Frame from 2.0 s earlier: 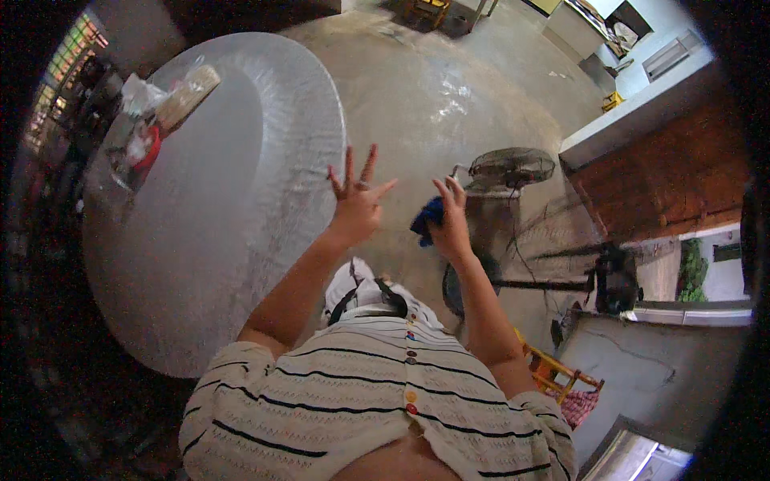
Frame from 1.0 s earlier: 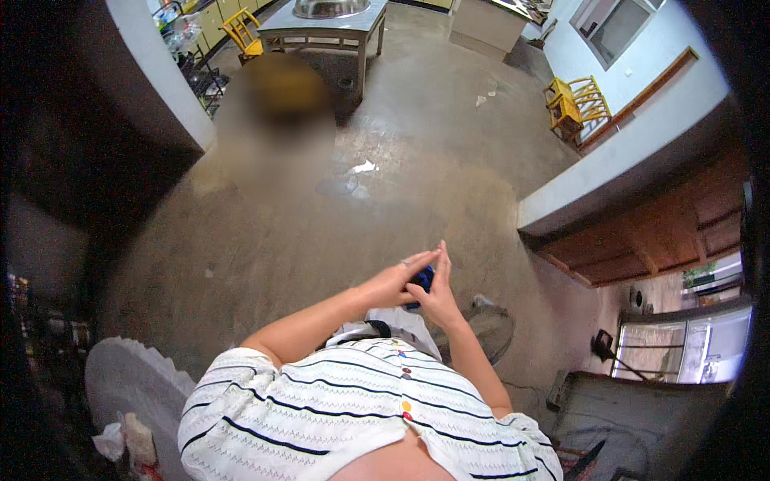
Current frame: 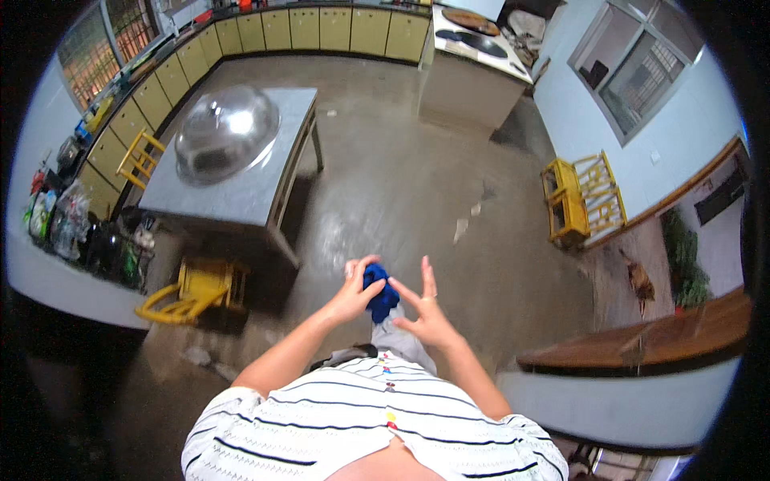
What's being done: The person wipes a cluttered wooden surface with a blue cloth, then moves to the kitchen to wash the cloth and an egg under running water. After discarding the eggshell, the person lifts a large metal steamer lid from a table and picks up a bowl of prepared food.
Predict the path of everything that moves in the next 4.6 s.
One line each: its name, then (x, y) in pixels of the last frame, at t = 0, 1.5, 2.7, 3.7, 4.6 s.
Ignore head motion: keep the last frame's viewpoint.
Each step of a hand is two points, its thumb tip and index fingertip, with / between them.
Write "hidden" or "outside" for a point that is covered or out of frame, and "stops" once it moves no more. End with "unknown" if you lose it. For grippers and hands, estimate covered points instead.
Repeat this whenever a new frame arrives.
blue cloth: (379, 292) (315, 29) (228, 32) (185, 31) (175, 40)
left hand: (382, 286)/(376, 261) (316, 30)/(309, 34) (224, 30)/(222, 34) (183, 31)/(181, 31) (171, 41)/(172, 43)
right hand: (390, 324)/(397, 280) (321, 29)/(309, 20) (235, 15)/(230, 15) (187, 30)/(183, 31) (186, 43)/(183, 40)

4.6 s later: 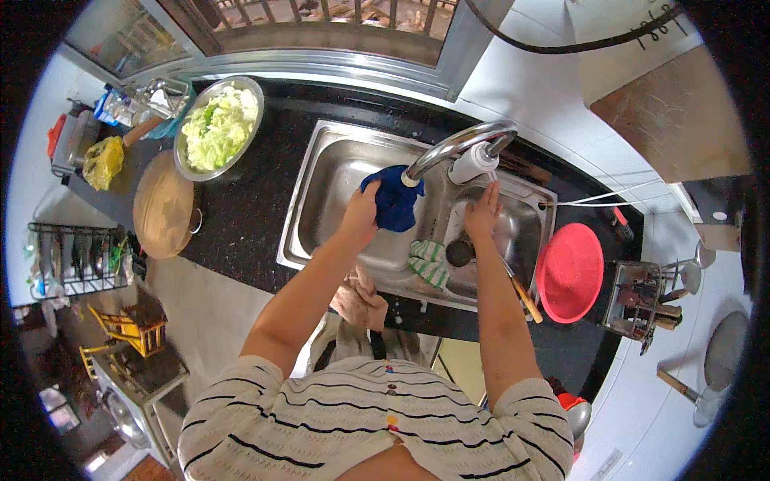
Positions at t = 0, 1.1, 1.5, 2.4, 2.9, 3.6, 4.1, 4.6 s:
blue cloth: (393, 198) (397, 207) (394, 204) (382, 190) (381, 198) (412, 220) (407, 219) (391, 205)
left hand: (375, 180)/(383, 181) (397, 210)/(396, 184) (393, 207)/(393, 182) (361, 197)/(362, 191) (363, 188)/(365, 186) (407, 199)/(411, 202) (396, 199)/(406, 200) (361, 191)/(387, 193)
right hand: (469, 204)/(493, 182) (493, 178)/(489, 183) (493, 180)/(487, 184) (400, 165)/(402, 146) (391, 180)/(396, 172) (394, 175)/(400, 187) (405, 180)/(408, 184) (388, 188)/(387, 177)

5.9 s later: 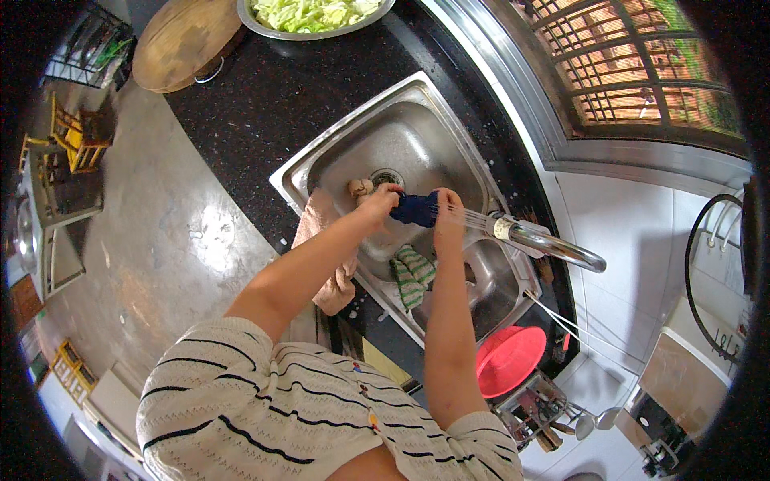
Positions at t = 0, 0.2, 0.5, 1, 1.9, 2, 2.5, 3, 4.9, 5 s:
blue cloth: (416, 209) (397, 216) (404, 210) (403, 195) (432, 194) (430, 199) (395, 197) (408, 216) (418, 190) (402, 199)
left hand: (403, 191)/(402, 194) (410, 182)/(419, 193) (407, 185)/(418, 193) (407, 170)/(406, 172) (406, 195)/(406, 194) (402, 184)/(408, 190) (401, 165)/(411, 181) (420, 199)/(427, 209) (407, 171)/(409, 179) (400, 165)/(409, 184)
right hand: (436, 192)/(431, 194) (386, 202)/(395, 209) (420, 176)/(418, 193) (419, 202)/(419, 188) (480, 194)/(465, 182) (477, 195)/(467, 185) (398, 177)/(402, 188) (434, 181)/(434, 187) (429, 190)/(437, 184) (408, 188)/(417, 194)

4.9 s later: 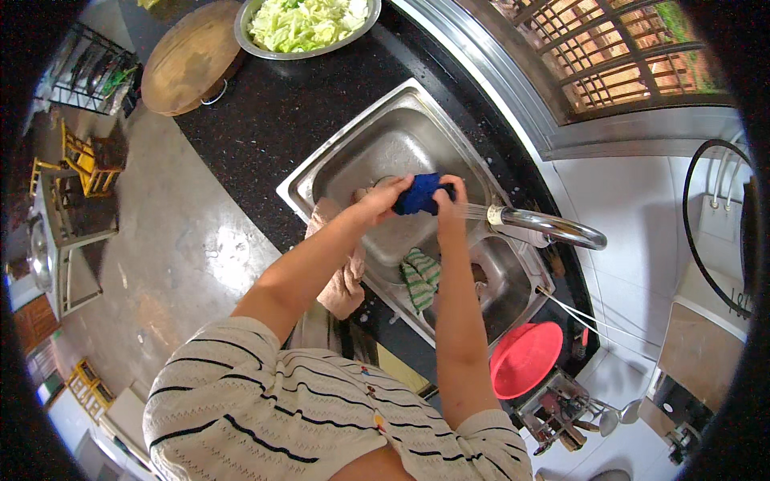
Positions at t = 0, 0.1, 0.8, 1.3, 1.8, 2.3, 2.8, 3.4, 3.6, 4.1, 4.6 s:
blue cloth: (421, 194) (406, 202) (419, 218) (422, 194) (426, 184) (405, 181) (407, 175) (409, 198) (427, 196) (421, 187) (418, 220)
left hand: (410, 176)/(412, 184) (403, 171)/(413, 189) (424, 194)/(431, 202) (406, 181)/(401, 176) (380, 165)/(393, 154) (374, 126)/(404, 145) (377, 136)/(419, 150) (389, 175)/(375, 167) (411, 182)/(401, 199) (401, 174)/(399, 173) (386, 199)/(393, 173)
right hand: (431, 192)/(438, 185) (410, 191)/(419, 195) (435, 192)/(433, 203) (453, 189)/(460, 182) (477, 186)/(481, 186) (471, 193)/(463, 181) (431, 240)/(444, 189) (451, 210)/(446, 182) (441, 205)/(439, 184) (470, 211)/(470, 205) (471, 211)/(483, 197)

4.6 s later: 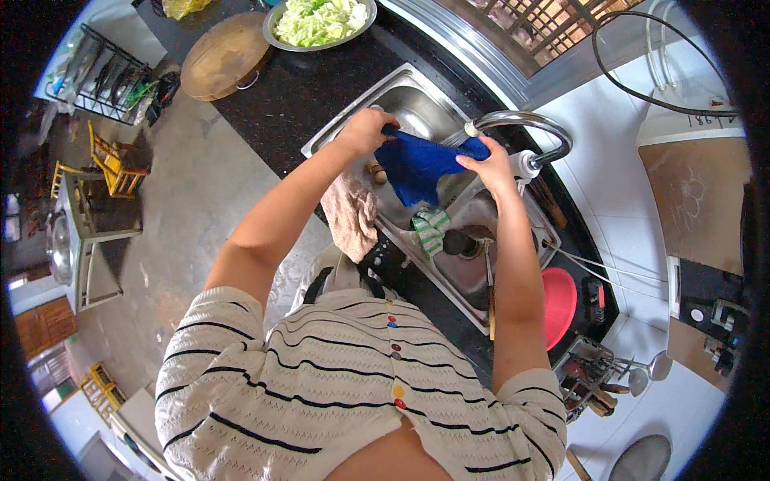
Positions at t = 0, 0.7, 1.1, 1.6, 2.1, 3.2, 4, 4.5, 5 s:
blue cloth: (420, 164) (409, 180) (406, 173) (431, 183) (413, 149) (423, 149) (419, 158) (417, 163) (428, 141)
left hand: (391, 144)/(396, 125) (401, 129)/(423, 146) (421, 149)/(429, 156) (437, 154)/(444, 168) (398, 127)/(404, 128) (400, 152)/(395, 146) (412, 155)/(419, 164) (408, 139)/(424, 149) (393, 128)/(403, 135)
right hand: (464, 153)/(473, 143) (416, 141)/(422, 145) (414, 131)/(418, 142) (454, 140)/(447, 151) (449, 142)/(451, 129) (439, 142)/(446, 135) (400, 139)/(410, 158) (444, 145)/(421, 146) (447, 127)/(454, 120)

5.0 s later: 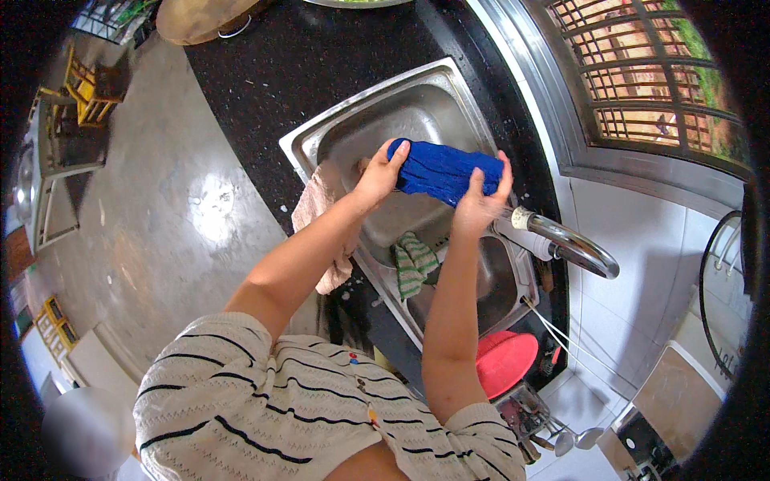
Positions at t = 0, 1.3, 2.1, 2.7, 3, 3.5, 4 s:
blue cloth: (444, 172) (435, 187) (429, 209) (435, 189) (427, 184) (419, 200) (442, 204)
left hand: (406, 140)/(413, 149) (398, 159)/(404, 161) (437, 182)/(441, 192) (427, 179)/(434, 185) (420, 172)/(426, 172) (426, 169)/(422, 178) (459, 214)/(446, 199)
right hand: (474, 165)/(486, 159) (463, 179)/(472, 171) (464, 166)/(458, 187) (473, 203)/(471, 193) (455, 190)/(453, 172) (451, 172)/(445, 177) (460, 185)/(444, 178)

